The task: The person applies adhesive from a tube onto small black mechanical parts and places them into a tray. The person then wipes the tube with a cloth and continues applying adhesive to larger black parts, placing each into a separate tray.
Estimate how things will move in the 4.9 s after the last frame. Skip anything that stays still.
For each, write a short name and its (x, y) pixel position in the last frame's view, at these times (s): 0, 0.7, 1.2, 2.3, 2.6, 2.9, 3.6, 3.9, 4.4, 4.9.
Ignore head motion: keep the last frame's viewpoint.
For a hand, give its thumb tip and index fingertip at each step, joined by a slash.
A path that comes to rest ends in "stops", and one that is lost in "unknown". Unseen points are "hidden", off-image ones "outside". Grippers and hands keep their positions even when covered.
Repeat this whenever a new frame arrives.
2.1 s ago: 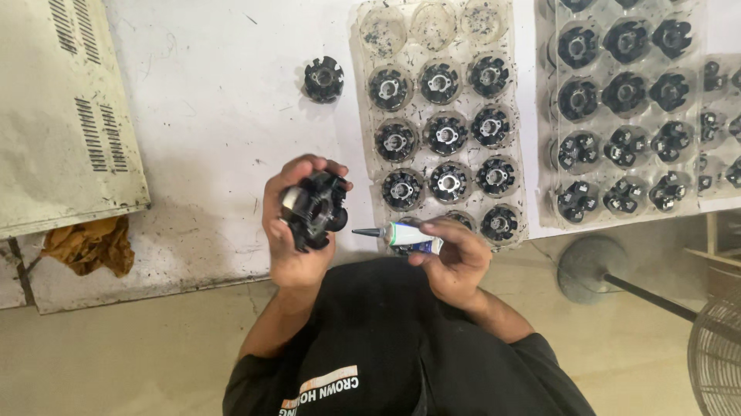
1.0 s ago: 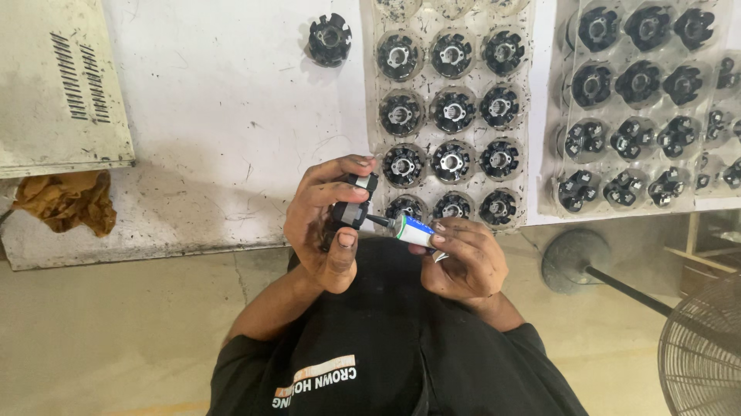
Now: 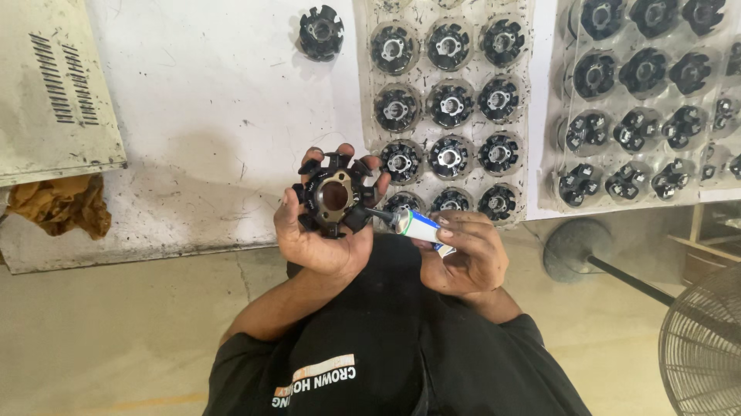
white and blue adhesive tube: (418, 226) (411, 227) (436, 201) (432, 182) (437, 184) (423, 208) (423, 226) stops
small black stator: (335, 195) (342, 186) (335, 104) outside stops
small black stator: (321, 31) (321, 31) (321, 31) (316, 52) (337, 126) (328, 144) (333, 191) (332, 189) (329, 176) (344, 173)
left hand: (286, 195)/(317, 154) (289, 183)/(328, 155) (294, 96)/(322, 84) (339, 79)/(318, 64) (342, 164)/(318, 123) (320, 199)/(336, 138) (354, 225)/(368, 179) (349, 223)/(365, 179) (303, 192)/(330, 155) (312, 184)/(344, 150)
right hand: (425, 229)/(445, 231) (420, 232)/(437, 229) (433, 210)/(457, 203) (430, 191)/(439, 175) (437, 196)/(449, 177) (427, 217)/(445, 207) (433, 227)/(446, 232) (433, 230)/(446, 235) (431, 225)/(449, 229) (426, 224)/(448, 231)

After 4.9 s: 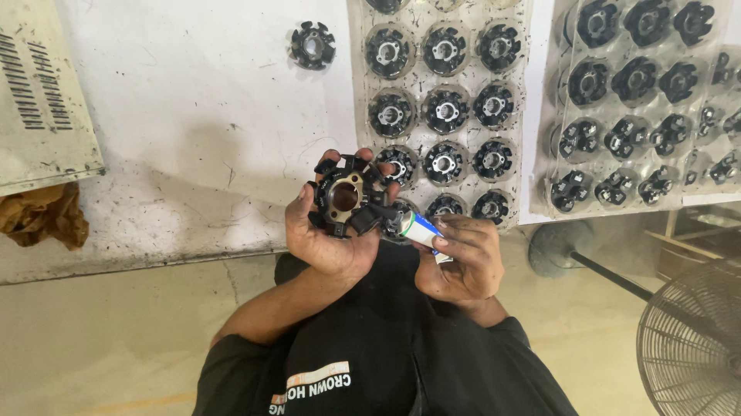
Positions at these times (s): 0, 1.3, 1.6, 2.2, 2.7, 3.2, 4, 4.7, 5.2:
white and blue adhesive tube: (420, 230) (434, 219) (434, 207) (411, 197) (379, 239) (380, 244) (388, 253) (393, 256) (396, 258)
small black stator: (346, 195) outside outside outside hidden hidden hidden hidden hidden
small black stator: (313, 45) (313, 45) (313, 51) (304, 98) (281, 188) (307, 281) (334, 289) (332, 282) (324, 285)
left hand: (304, 190)/(336, 154) (392, 8)/outside (293, 80)/(300, 59) (309, 118)/(298, 105) (266, 200)/(275, 154) (271, 237)/(294, 205) (322, 262)/(340, 229) (337, 263)/(353, 232) (320, 255)/(335, 227)
right hand: (420, 229)/(443, 237) (432, 229)/(450, 223) (431, 217)/(448, 206) (415, 205)/(421, 190) (382, 250)/(392, 232) (382, 252)/(397, 247) (391, 257)/(403, 265) (396, 258)/(406, 270) (398, 260)/(410, 272)

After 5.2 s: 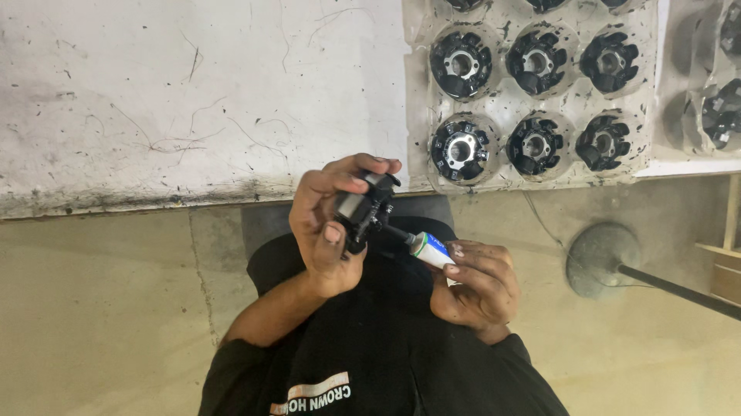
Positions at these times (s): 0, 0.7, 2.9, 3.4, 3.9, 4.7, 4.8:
white and blue adhesive tube: (432, 251) (432, 250) (469, 256) (473, 258) (471, 251) (450, 206) (445, 200)
left hand: (333, 224)/(356, 184) (316, 203)/(349, 166) unknown
right hand: (432, 255)/(453, 268) (432, 253)/(452, 267) (460, 258)/(480, 272) (467, 263)/(487, 275) (466, 258)/(487, 267) (453, 218)/(477, 205) (448, 212)/(469, 197)

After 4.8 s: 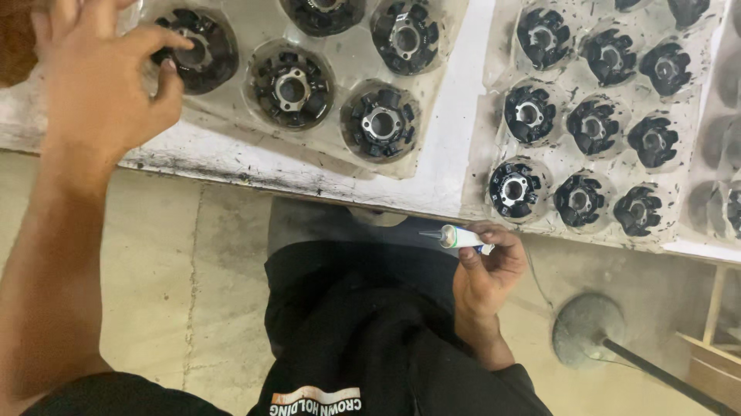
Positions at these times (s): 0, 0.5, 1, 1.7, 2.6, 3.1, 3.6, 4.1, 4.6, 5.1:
white and blue adhesive tube: (462, 238) (446, 235) (438, 262) (434, 277) (441, 276) (442, 279) (429, 277) (459, 240) (447, 232) (446, 236)
large black stator: (193, 50) (236, 146) (359, 217) (382, 241) (373, 227) (379, 231) (371, 227) (188, 96) (213, 56) (199, 73)
left hand: (151, 81)/(165, 67) (248, 173)/(223, 141) (330, 230)/(358, 185) (386, 264)/(397, 220) (330, 233)/(357, 193) (332, 224)/(367, 189) (319, 214)/(363, 187) (93, 83)/(109, 44) (170, 9)/(167, 8) unknown
right hand: (463, 250)/(486, 239) (447, 246)/(471, 236) (438, 269)/(473, 270) (431, 281)/(458, 299) (436, 281)/(468, 300) (435, 283)/(467, 304) (428, 281)/(457, 299) (459, 259)/(484, 245) (445, 245)/(470, 232) (446, 249)/(465, 232)

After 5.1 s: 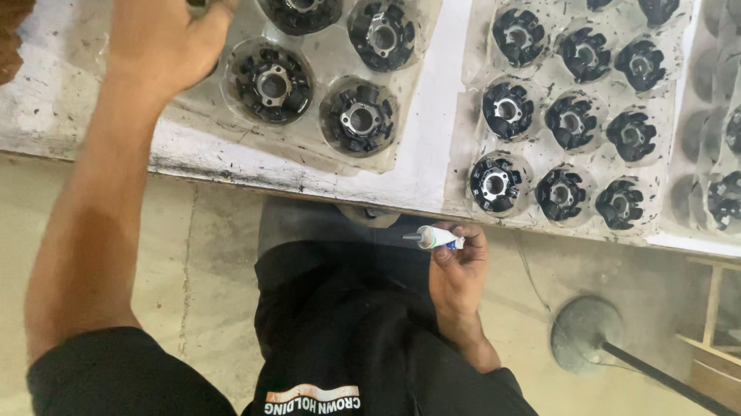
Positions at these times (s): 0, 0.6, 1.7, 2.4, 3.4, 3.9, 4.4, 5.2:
white and blue adhesive tube: (438, 238) (417, 265) (421, 282) (437, 279) (448, 288) (442, 274) (440, 262) (437, 250)
large black stator: hidden (317, 224) (357, 244) (354, 242) (335, 231) hidden hidden outside
large black stator: (272, 86) (272, 86) (272, 86) (272, 86) (272, 86) (272, 86) (272, 86) (305, 218)
right hand: (438, 251)/(457, 234) (416, 269)/(444, 270) (418, 285)/(444, 299) (434, 284)/(467, 294) (441, 290)/(479, 302) (443, 280)/(473, 285) (439, 269)/(466, 270) (433, 261)/(461, 261)

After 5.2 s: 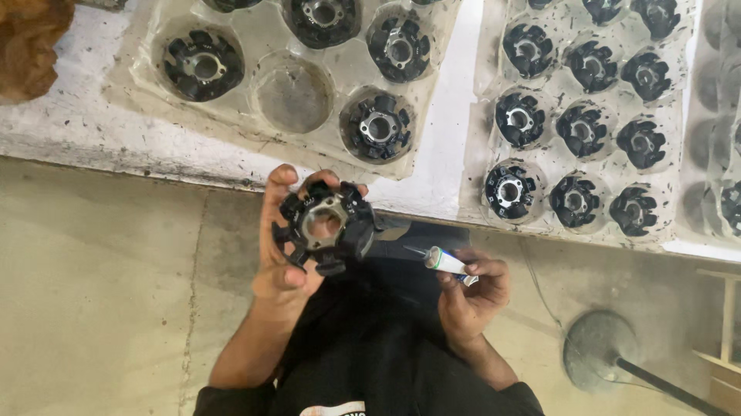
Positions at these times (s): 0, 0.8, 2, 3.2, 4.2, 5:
white and blue adhesive tube: (447, 262) (429, 287) (443, 285) (453, 293) (453, 279) (445, 295)
large black stator: (324, 224) (373, 250) (365, 242) (270, 112) (293, 103) (293, 103)
large black stator: (322, 15) (322, 15) hidden hidden (318, 26) (380, 242)
left hand: (291, 261)/(306, 184) (368, 270)/(381, 227) (317, 241)/(349, 203) (230, 87)/(241, 67) (330, 31)/(316, 6) (364, 272)/(384, 228)
right hand: (443, 273)/(471, 272) (423, 294)/(455, 305) (435, 285)/(471, 301) (449, 298)/(484, 307) (450, 288)/(480, 293) (437, 295)/(475, 313)

